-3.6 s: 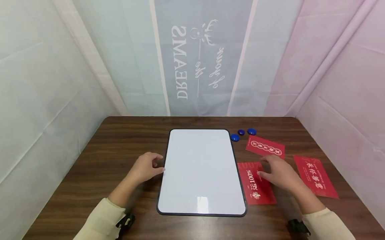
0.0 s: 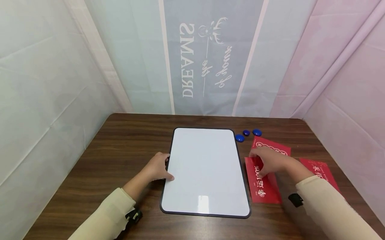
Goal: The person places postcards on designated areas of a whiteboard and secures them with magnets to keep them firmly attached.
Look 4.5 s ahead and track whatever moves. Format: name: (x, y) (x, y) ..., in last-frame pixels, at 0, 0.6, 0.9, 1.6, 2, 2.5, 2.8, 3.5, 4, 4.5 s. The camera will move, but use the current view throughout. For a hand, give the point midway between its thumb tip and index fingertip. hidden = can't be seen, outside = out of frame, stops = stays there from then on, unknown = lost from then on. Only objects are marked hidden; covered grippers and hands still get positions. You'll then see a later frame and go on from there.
red postcard with 幸运100% text: (263, 180) (263, 179) (265, 178) (265, 172) (264, 170) (254, 165) (248, 162) (236, 156) (230, 154) (224, 149)
right hand: (257, 169) (261, 162) (263, 160) (267, 155) (266, 151) (261, 148) (257, 145) (251, 141) (246, 142) (243, 140)

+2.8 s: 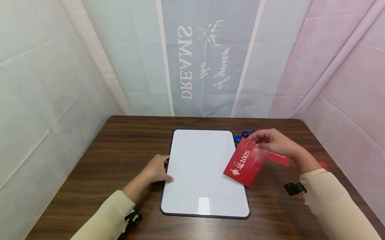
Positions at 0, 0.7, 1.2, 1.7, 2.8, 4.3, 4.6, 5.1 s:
red postcard with 幸运100% text: (246, 162) (235, 157) (228, 155) (223, 149) (214, 144) stops
right hand: (256, 145) (250, 142) (245, 142) (242, 141) (232, 142) (231, 141) (226, 141) (221, 147)

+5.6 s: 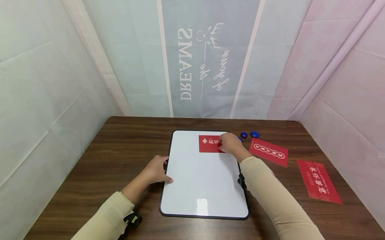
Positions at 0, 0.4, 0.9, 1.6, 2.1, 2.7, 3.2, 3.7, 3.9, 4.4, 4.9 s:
right hand: (222, 147) (223, 145) (227, 141) (236, 139) (237, 140) (237, 141) (238, 141) (239, 142) (239, 143) (237, 141) (234, 139)

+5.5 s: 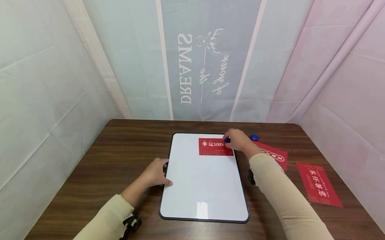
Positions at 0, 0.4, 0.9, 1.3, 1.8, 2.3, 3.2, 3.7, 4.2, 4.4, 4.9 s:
round blue magnet: (227, 140) (222, 141) (218, 141) stops
right hand: (227, 143) (222, 145) (218, 144) (215, 142) (215, 141) (215, 141) (217, 141) (218, 142) (219, 143) (220, 144) (223, 146)

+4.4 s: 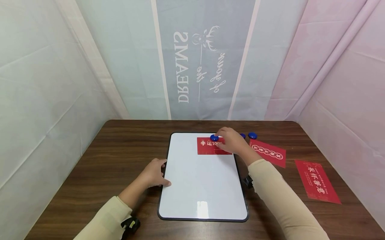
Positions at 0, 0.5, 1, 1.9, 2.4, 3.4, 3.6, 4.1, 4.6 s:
right hand: (219, 142) (222, 144) (229, 147) (248, 153) (262, 151) (276, 150) stops

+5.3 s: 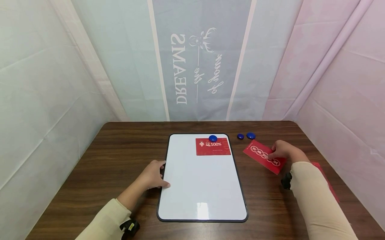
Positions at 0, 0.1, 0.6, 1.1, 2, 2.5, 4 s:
red postcard with circled characters: (265, 156) (265, 156) (265, 156) (263, 155) (259, 153) (256, 149) (230, 145)
right hand: (275, 156) (275, 156) (274, 154) (276, 152) (275, 152) (273, 149) (244, 146)

